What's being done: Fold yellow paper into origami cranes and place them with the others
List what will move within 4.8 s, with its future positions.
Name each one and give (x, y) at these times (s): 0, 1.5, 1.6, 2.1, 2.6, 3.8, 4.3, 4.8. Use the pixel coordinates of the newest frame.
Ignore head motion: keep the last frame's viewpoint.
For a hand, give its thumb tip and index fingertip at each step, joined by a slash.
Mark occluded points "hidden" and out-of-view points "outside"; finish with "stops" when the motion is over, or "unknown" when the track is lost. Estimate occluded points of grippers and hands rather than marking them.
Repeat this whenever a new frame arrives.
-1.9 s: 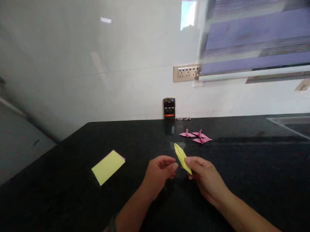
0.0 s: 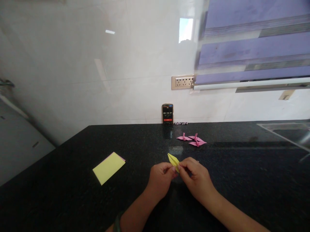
left hand: (175, 167)/(179, 171) (174, 168)/(179, 174) (175, 169)/(179, 174) (174, 169)/(178, 173) (174, 170)/(177, 176) (174, 169)/(178, 169) (175, 169)/(179, 168) (171, 166)/(171, 161)
right hand: (181, 167)/(178, 172) (180, 169)/(175, 170) (180, 170)/(176, 170) (182, 169)/(177, 168) (181, 169)/(176, 167) stops

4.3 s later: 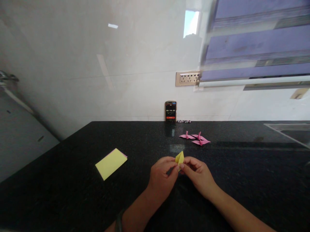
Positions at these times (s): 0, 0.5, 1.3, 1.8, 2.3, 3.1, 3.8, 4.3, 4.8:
yellow folded origami paper: (180, 159) (178, 163) (180, 165) (177, 163) (176, 164) (177, 164) stops
left hand: (178, 167)/(182, 167) (174, 164)/(174, 159) (178, 167)/(175, 161) (183, 170)/(183, 172) (182, 166)/(184, 168) (179, 165)/(179, 166) (175, 160)/(178, 169) (175, 159)/(180, 170) (177, 160)/(180, 168)
right hand: (180, 166)/(177, 164) (180, 165)/(178, 166) (181, 164)/(183, 169) (181, 165)/(181, 168) (181, 166)/(181, 170) (181, 165)/(179, 169) (180, 164)/(179, 170) (180, 166)/(181, 170) (180, 166)/(180, 163)

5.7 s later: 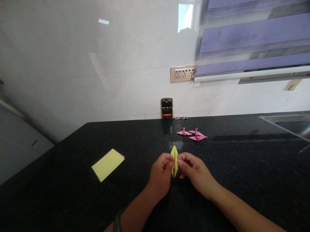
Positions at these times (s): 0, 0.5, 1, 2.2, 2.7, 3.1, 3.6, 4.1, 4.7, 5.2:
yellow folded origami paper: (175, 161) (174, 166) (172, 169) (175, 164) (175, 163) (176, 163) (176, 166) (176, 168) (177, 169) (177, 172)
left hand: (174, 161)/(174, 161) (175, 161)/(176, 160) (175, 164)/(173, 161) (176, 164)/(173, 158) (176, 165)/(172, 157) (174, 167)/(174, 167) (174, 164)/(174, 160) (176, 165)/(176, 167) (176, 165)/(178, 168) (178, 167)/(178, 170)
right hand: (178, 160)/(176, 164) (178, 161)/(178, 164) (180, 163)/(178, 164) (178, 163)/(177, 163) (178, 161)/(177, 157) (180, 160)/(179, 161) (179, 164)/(177, 164) (178, 165)/(176, 165) (179, 164)/(176, 165) (183, 169)/(177, 172)

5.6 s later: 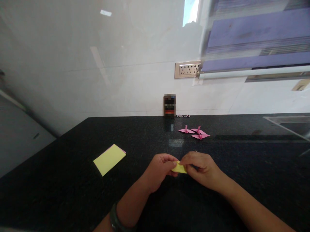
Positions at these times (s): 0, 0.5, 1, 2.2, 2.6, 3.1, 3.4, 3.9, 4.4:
yellow folded origami paper: (179, 168) (179, 168) (180, 168) (177, 160) (177, 162) (178, 161) (178, 161) (177, 156) (180, 160)
left hand: (178, 163)/(181, 164) (179, 161)/(180, 164) (178, 162)/(179, 165) (175, 156)/(176, 160) (177, 158)/(179, 160) (177, 160)/(179, 159) (177, 159)/(178, 158) (173, 155)/(174, 157) (181, 160)/(183, 163)
right hand: (188, 166)/(180, 167) (182, 162)/(182, 168) (183, 163)/(182, 169) (183, 167)/(178, 167) (184, 161)/(180, 163) (185, 160)/(181, 160) (184, 159)/(181, 161) (180, 167)/(179, 151) (182, 157)/(182, 160)

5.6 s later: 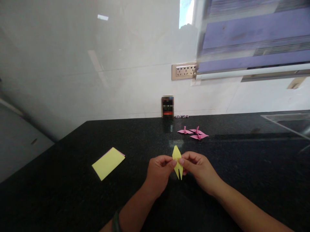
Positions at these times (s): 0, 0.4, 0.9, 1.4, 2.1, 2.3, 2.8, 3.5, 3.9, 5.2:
yellow folded origami paper: (177, 162) (178, 163) (174, 160) (172, 158) (183, 165) (183, 165) (187, 172) (184, 162) (190, 154) (178, 160)
left hand: (177, 161)/(178, 164) (181, 165)/(181, 166) (177, 162)/(176, 164) (173, 157)/(173, 161) (185, 169)/(185, 175) (184, 169)/(182, 178) (189, 175)/(188, 182) (187, 170)/(184, 178) (190, 179)/(185, 181) (177, 161)/(172, 156)
right hand: (180, 160)/(180, 164) (180, 160)/(181, 166) (177, 163)/(178, 169) (179, 167)/(180, 173) (180, 163)/(182, 166) (178, 170)/(180, 169) (185, 156)/(186, 162) (182, 158)/(184, 164) (189, 150)/(189, 156) (181, 161)/(182, 157)

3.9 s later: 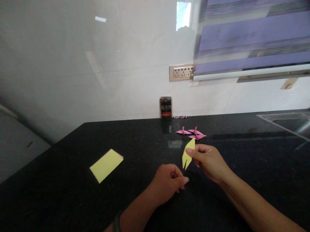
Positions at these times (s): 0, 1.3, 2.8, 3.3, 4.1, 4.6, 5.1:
yellow folded origami paper: (188, 154) (176, 160) (177, 162) (176, 160) (176, 160) (177, 154) (178, 156)
left hand: (188, 178)/(183, 181) (175, 161)/(170, 156) (172, 157)/(175, 158) (177, 162)/(180, 159) (175, 162)/(177, 168) (173, 157)/(178, 167) (174, 157)/(178, 160)
right hand: (187, 150)/(187, 156) (179, 161)/(180, 157) (183, 165)/(180, 166) (179, 163)/(179, 161) (178, 162)/(178, 166) (179, 159)/(179, 162) (180, 159)/(183, 163)

